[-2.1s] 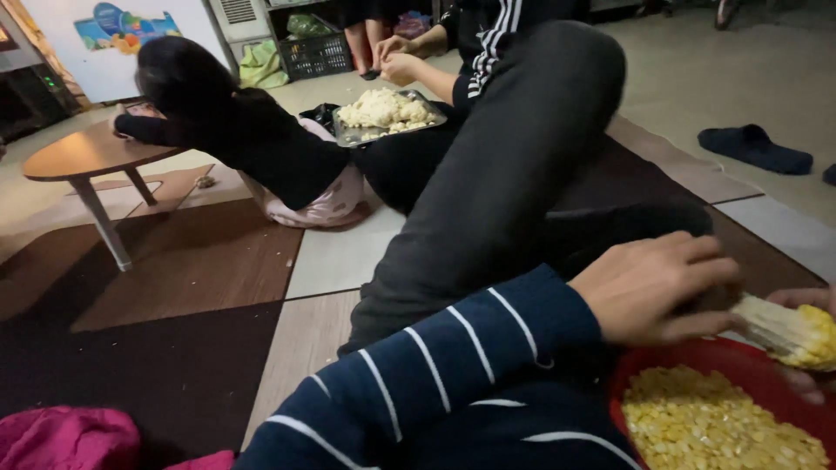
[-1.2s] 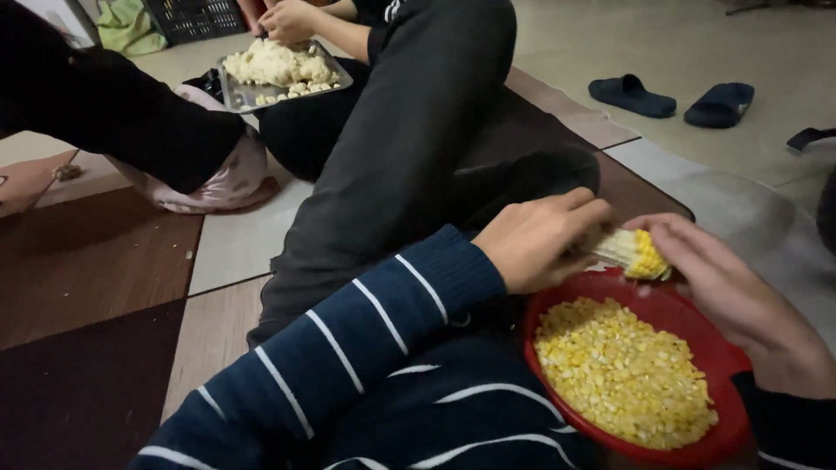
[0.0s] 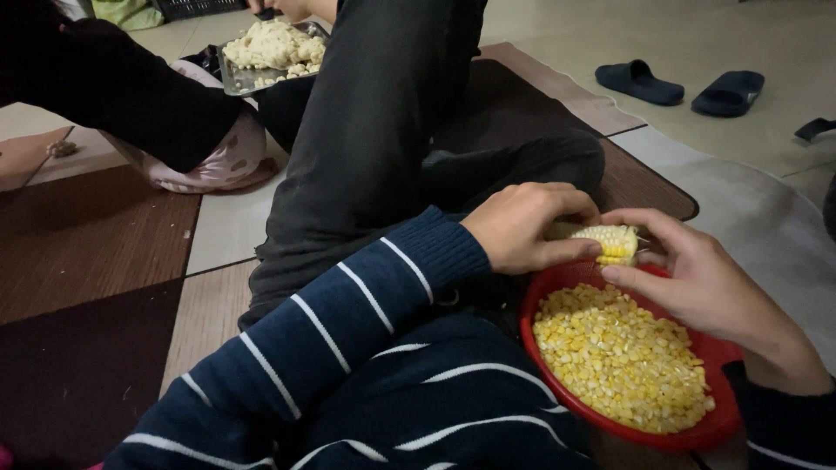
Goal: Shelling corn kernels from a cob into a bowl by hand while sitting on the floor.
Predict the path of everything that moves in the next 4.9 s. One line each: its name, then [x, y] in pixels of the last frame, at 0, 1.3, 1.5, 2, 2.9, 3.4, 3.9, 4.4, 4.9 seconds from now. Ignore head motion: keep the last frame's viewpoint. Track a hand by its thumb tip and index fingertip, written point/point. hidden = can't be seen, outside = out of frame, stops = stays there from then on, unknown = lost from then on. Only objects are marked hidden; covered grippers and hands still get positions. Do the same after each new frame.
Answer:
partly shelled corn cob: [601, 242] [616, 227] [616, 226] [596, 236] [599, 242] [601, 237] [601, 236] [600, 228] [595, 237]
left hand: [590, 249]/[589, 223] [578, 249]/[590, 227] [580, 246]/[592, 221] [594, 264]/[580, 220] [576, 254]/[579, 220] [572, 239]/[583, 222] [568, 250]/[577, 229] [573, 243]/[588, 205] [588, 260]/[577, 228]
right hand: [613, 279]/[604, 220] [626, 261]/[619, 208] [627, 262]/[619, 205] [611, 276]/[597, 215] [610, 277]/[597, 220] [611, 267]/[605, 217] [610, 264]/[605, 215] [618, 257]/[612, 210] [609, 267]/[600, 217]

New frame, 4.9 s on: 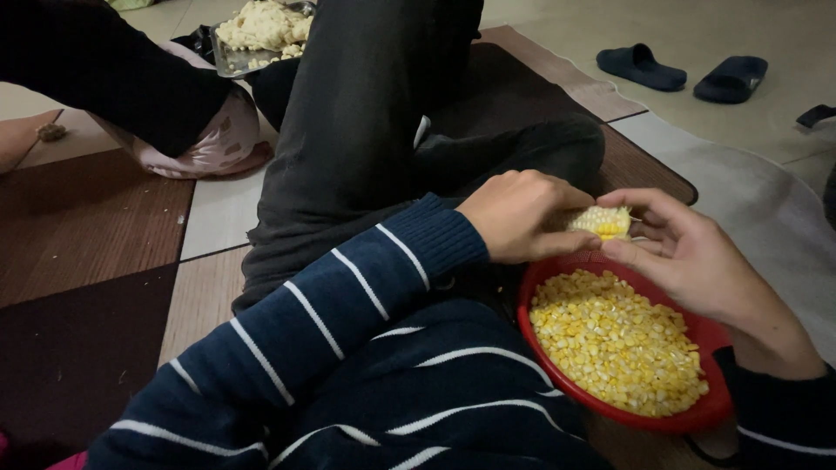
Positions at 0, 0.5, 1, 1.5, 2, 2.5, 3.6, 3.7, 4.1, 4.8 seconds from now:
left hand: [590, 245]/[580, 212] [571, 245]/[580, 205] [578, 226]/[585, 202] [575, 233]/[575, 217] [591, 240]/[587, 196] [581, 245]/[581, 203] [569, 228]/[581, 206] [568, 233]/[577, 211] [581, 235]/[582, 195] [579, 242]/[579, 198]
right hand: [611, 253]/[604, 202] [610, 254]/[599, 205] [620, 238]/[611, 196] [621, 233]/[612, 193] [610, 243]/[600, 194] [607, 248]/[596, 198] [611, 231]/[600, 198] [613, 228]/[603, 196] [614, 226]/[604, 194] [607, 233]/[594, 202]

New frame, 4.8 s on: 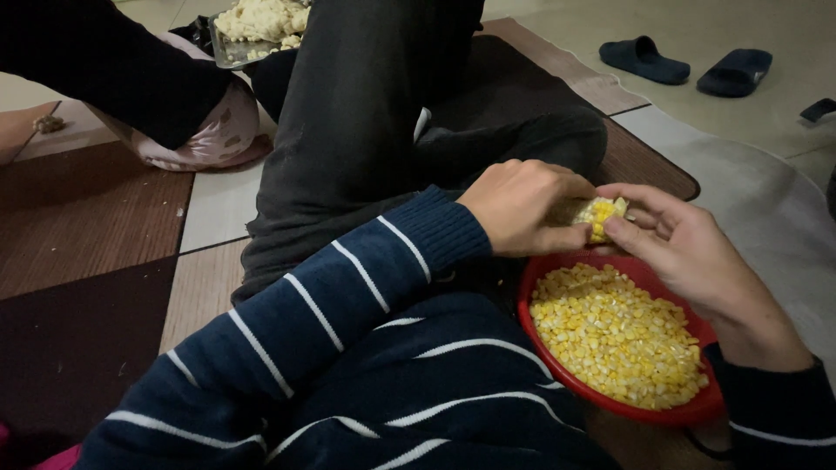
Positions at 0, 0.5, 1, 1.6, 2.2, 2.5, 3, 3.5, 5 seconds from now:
left hand: [581, 237]/[581, 192] [578, 219]/[586, 191] [574, 220]/[587, 202] [592, 233]/[588, 177] [580, 240]/[579, 192] [576, 240]/[578, 193] [575, 224]/[588, 187] [573, 232]/[579, 213] [580, 229]/[592, 180]
right hand: [609, 227]/[596, 196] [616, 220]/[602, 193] [622, 211]/[608, 189] [624, 211]/[608, 188] [614, 216]/[599, 195] [614, 217]/[599, 197] [619, 213]/[606, 190] [628, 206]/[608, 191] [627, 200]/[603, 197]

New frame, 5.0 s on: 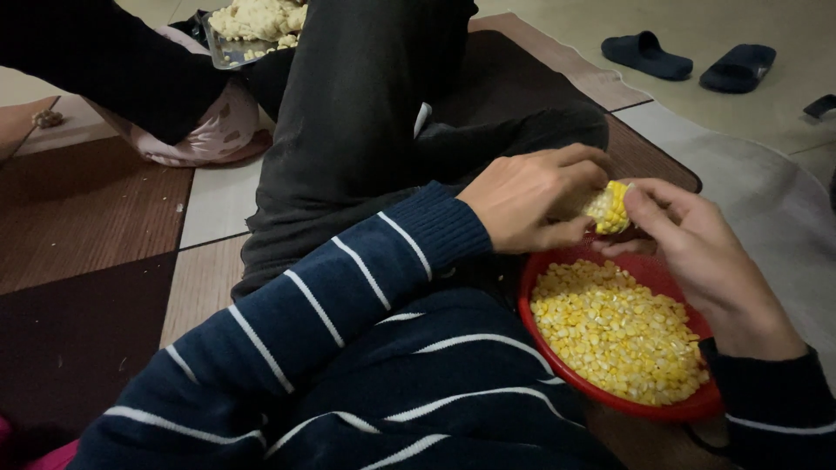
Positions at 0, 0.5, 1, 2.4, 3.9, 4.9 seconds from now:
partly shelled corn cob: [605, 208] [611, 205] [615, 202] [610, 213] [618, 196] [621, 204]
left hand: [580, 225]/[593, 175] [588, 209]/[597, 188] [587, 223]/[595, 199] [590, 222]/[590, 192] [607, 212]/[602, 176] [604, 210]/[618, 185]
right hand: [627, 195]/[604, 193] [635, 185]/[608, 197] [637, 185]/[610, 190] [631, 206]/[619, 195] [638, 214]/[625, 187] [636, 203]/[623, 193]

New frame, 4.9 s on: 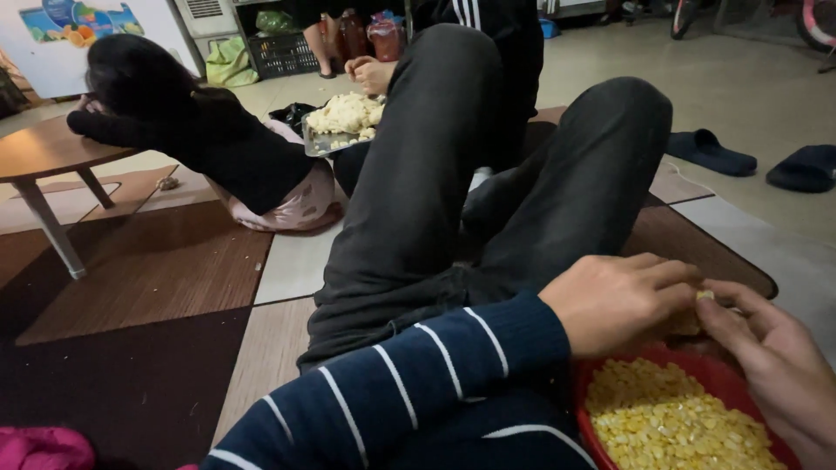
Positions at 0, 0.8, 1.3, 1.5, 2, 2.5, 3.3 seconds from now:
partly shelled corn cob: [692, 308] [694, 304] [682, 307] [681, 309] [677, 315] [696, 312] [706, 305]
left hand: [674, 315]/[688, 291] [668, 318]/[676, 279] [666, 319]/[659, 290] [670, 326]/[660, 291] [658, 328]/[658, 294] [658, 319]/[672, 302] [662, 339]/[685, 319]
right hand: [708, 307]/[693, 294] [710, 321]/[701, 284] [689, 338]/[679, 292] [692, 342]/[680, 290] [693, 345]/[677, 294] [716, 337]/[695, 292] [716, 318]/[709, 282]

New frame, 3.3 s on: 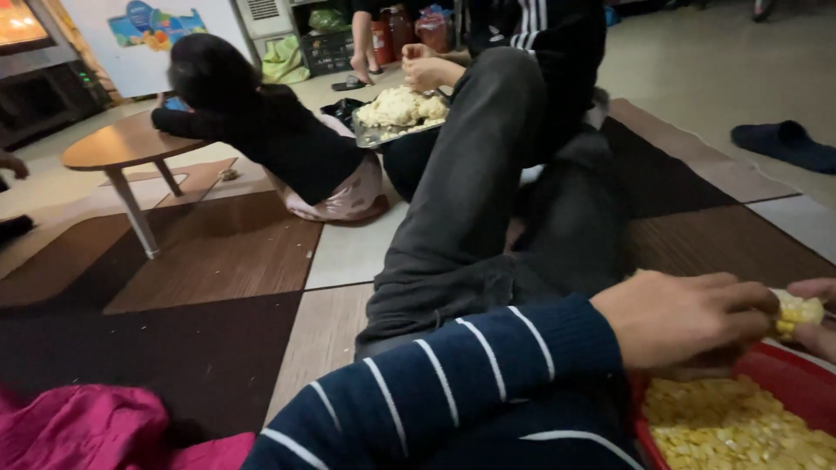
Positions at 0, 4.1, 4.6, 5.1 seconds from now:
partly shelled corn cob: [789, 313] [795, 338] [796, 331] [786, 320]
left hand: [733, 347]/[763, 326] [750, 338]/[788, 317] [756, 332]/[790, 300] [771, 337]/[779, 294]

